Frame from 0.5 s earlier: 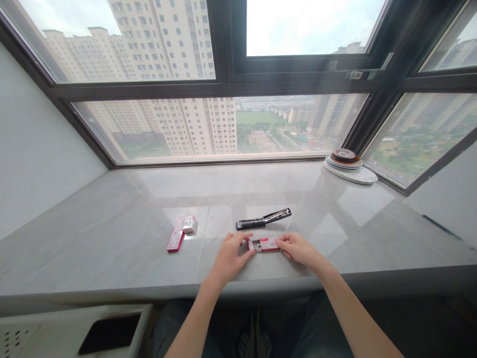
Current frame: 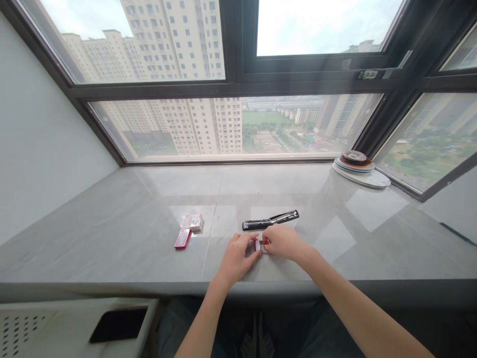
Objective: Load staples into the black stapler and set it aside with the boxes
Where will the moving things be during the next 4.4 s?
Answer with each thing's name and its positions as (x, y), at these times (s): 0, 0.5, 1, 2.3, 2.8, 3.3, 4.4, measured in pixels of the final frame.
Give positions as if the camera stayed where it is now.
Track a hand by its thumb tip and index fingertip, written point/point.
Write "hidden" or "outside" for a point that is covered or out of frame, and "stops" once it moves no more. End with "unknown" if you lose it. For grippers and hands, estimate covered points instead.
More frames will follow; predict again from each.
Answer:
black stapler: (271, 221) (271, 221) (271, 221) (277, 235) (277, 235) (258, 237) (270, 236)
red and white staple box: (260, 246) (274, 246) (270, 248) (271, 251) (271, 251) (271, 251) (262, 243)
left hand: (259, 253)/(262, 236) (259, 244)/(261, 236) (249, 231)/(245, 222) (255, 245)/(253, 238) (254, 245)/(253, 237) (253, 245)/(252, 236) (263, 256)/(262, 228)
right hand: (269, 245)/(268, 247) (284, 252)/(283, 242) (271, 251)/(269, 249) (266, 239)/(265, 240) (293, 235)/(291, 236) (262, 239)/(263, 236) (273, 243)/(269, 235)

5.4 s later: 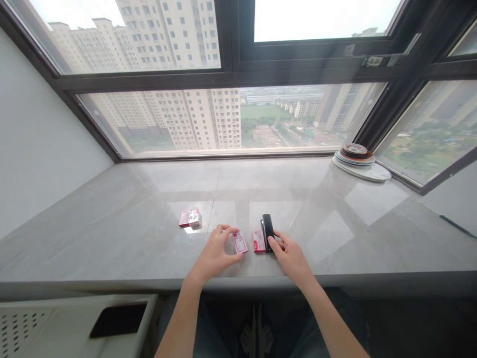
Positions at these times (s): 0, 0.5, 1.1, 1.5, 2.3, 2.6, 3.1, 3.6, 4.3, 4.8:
black stapler: (268, 232) (267, 235) (266, 236) (267, 236) (267, 237) (266, 237) (301, 225) (341, 220) stops
red and white staple box: (259, 242) (259, 242) (259, 242) (259, 242) (259, 242) (260, 253) (298, 240) (336, 234) (331, 231) (331, 231)
red and white staple box: (240, 243) (258, 241) (258, 246) (258, 246) (258, 246) (258, 249) (297, 236) (336, 230) (332, 227) (332, 227)
red and white staple box: (185, 219) (185, 219) (193, 243) (259, 241) (258, 241) (257, 243) (296, 230) (337, 225) stops
small white patterned box: (195, 218) (195, 218) (195, 218) (195, 218) (227, 218) (254, 224) (288, 215) (324, 210) stops
left hand: (241, 252)/(242, 231) (257, 247)/(257, 224) (199, 249)/(200, 233) (263, 254)/(265, 231) (230, 216)/(229, 214) (255, 224)/(256, 220) (292, 216)/(275, 205) (335, 208)/(306, 200) (237, 230)/(237, 216) (243, 227)/(239, 212)
right hand: (272, 238)/(271, 233) (271, 243)/(270, 237) (271, 242)/(270, 236) (271, 242)/(269, 236) (262, 258)/(264, 237) (263, 259)/(263, 235) (298, 244)/(296, 235) (340, 239)/(335, 227) (265, 232)/(265, 214) (260, 230)/(264, 212)

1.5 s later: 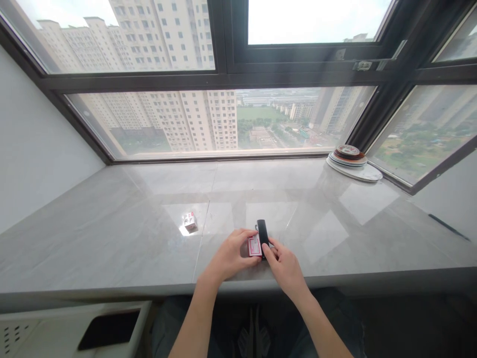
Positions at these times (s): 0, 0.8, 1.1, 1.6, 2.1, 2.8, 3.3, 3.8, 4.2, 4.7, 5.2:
black stapler: (262, 239) (263, 240) (262, 240) (296, 228) (335, 222) stops
red and white staple box: (253, 253) (253, 253) (254, 258) (293, 243) (331, 235) (326, 232) stops
red and white staple box: (253, 250) (253, 250) (253, 253) (292, 239) (330, 231) (326, 229) stops
red and white staple box: (254, 245) (253, 244) (253, 246) (291, 233) (331, 227) stops
small white patterned box: (189, 222) (222, 221) (249, 227) (283, 217) (318, 211) stops
left hand: (258, 257)/(260, 234) (225, 219)/(224, 217) (250, 227)/(252, 223) (287, 218)/(271, 208) (330, 209)/(301, 202) (232, 234)/(232, 219) (238, 231)/(234, 215) (242, 229)/(238, 213) unknown
right hand: (266, 245)/(265, 239) (257, 261)/(260, 240) (258, 262)/(259, 238) (293, 247)/(291, 237) (335, 240)/(330, 229) (260, 235)/(261, 217) (256, 233)/(259, 215) (254, 233)/(260, 215) unknown

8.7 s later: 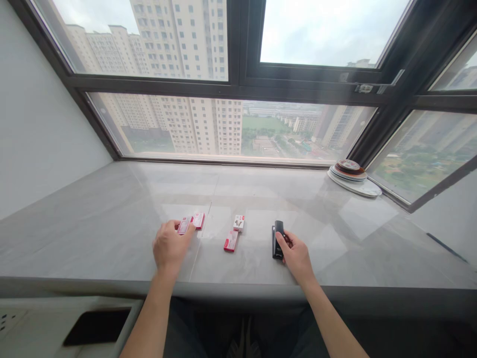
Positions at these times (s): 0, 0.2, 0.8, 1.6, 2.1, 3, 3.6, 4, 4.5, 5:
black stapler: (278, 240) (276, 239) (276, 240) (264, 239) (265, 238) (265, 235) (271, 241) (270, 241) stops
red and white staple box: (231, 241) (231, 241) (241, 250) (250, 256) (251, 258) (240, 258) (241, 259) (240, 258) (247, 260) (254, 260)
red and white staple box: (184, 226) (182, 238) (178, 243) stops
left hand: (191, 226)/(184, 226) (190, 240)/(182, 237) (245, 250)/(244, 241) (240, 264)/(243, 251) (242, 266)/(241, 255) (242, 266)/(242, 252) (243, 266)/(243, 253) (242, 266)/(243, 250) (239, 264)/(236, 253) (246, 254)/(247, 255)
right hand: (280, 235)/(279, 233) (276, 237)/(278, 230) (281, 245)/(279, 234) (296, 230)/(286, 232) (260, 252)/(264, 263) (245, 240)/(245, 241) (244, 242)/(242, 242) (240, 238)/(240, 240) (260, 254)/(261, 262) (275, 256)/(281, 261)

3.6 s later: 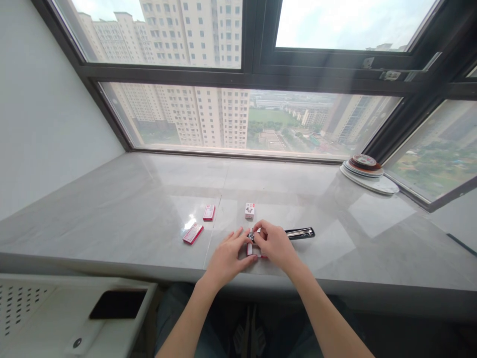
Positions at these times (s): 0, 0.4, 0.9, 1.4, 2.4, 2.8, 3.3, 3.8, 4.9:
black stapler: (283, 235) (282, 235) (279, 235) (279, 235) (265, 230) (265, 230) (277, 234) (240, 229) (208, 220)
red and white staple box: (254, 251) (254, 250) (261, 252) (268, 253) (246, 246) (210, 232) hidden hidden (196, 228)
red and white staple box: (209, 212) (209, 212) (209, 212) (209, 212) (209, 212) (209, 212) (237, 208) (223, 214) (194, 210)
small white patterned box: (250, 210) (250, 210) (250, 210) (250, 210) (250, 210) (250, 210) (251, 209) (232, 217) (201, 211)
left hand: (256, 258)/(256, 245) (256, 257)/(255, 242) (253, 255)/(250, 245) (259, 246)/(260, 247) (248, 247)/(246, 245) (214, 230)/(210, 216) (249, 220)/(246, 203) (231, 231)/(235, 219) (236, 233)/(243, 222)
right hand: (258, 234)/(255, 235) (254, 230)/(253, 232) (273, 247)/(274, 254) (289, 249)/(293, 255) (267, 232)/(267, 228) (269, 231)/(267, 226) (275, 225)/(271, 228) (241, 224)/(236, 220) (276, 230)/(274, 216)

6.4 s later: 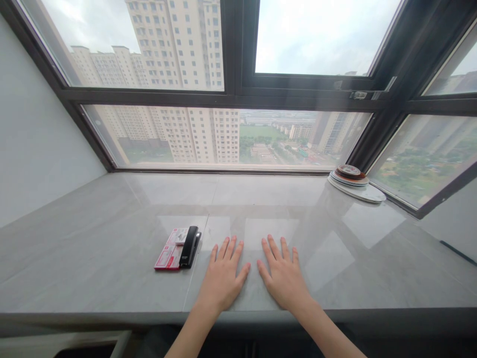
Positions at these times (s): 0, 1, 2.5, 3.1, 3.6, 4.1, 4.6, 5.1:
black stapler: (190, 247) (190, 247) (190, 247) (233, 236) (252, 240) (262, 242) stops
red and white staple box: (175, 258) (175, 258) (175, 258) (175, 258) (175, 258) (176, 260) (234, 271) (261, 269)

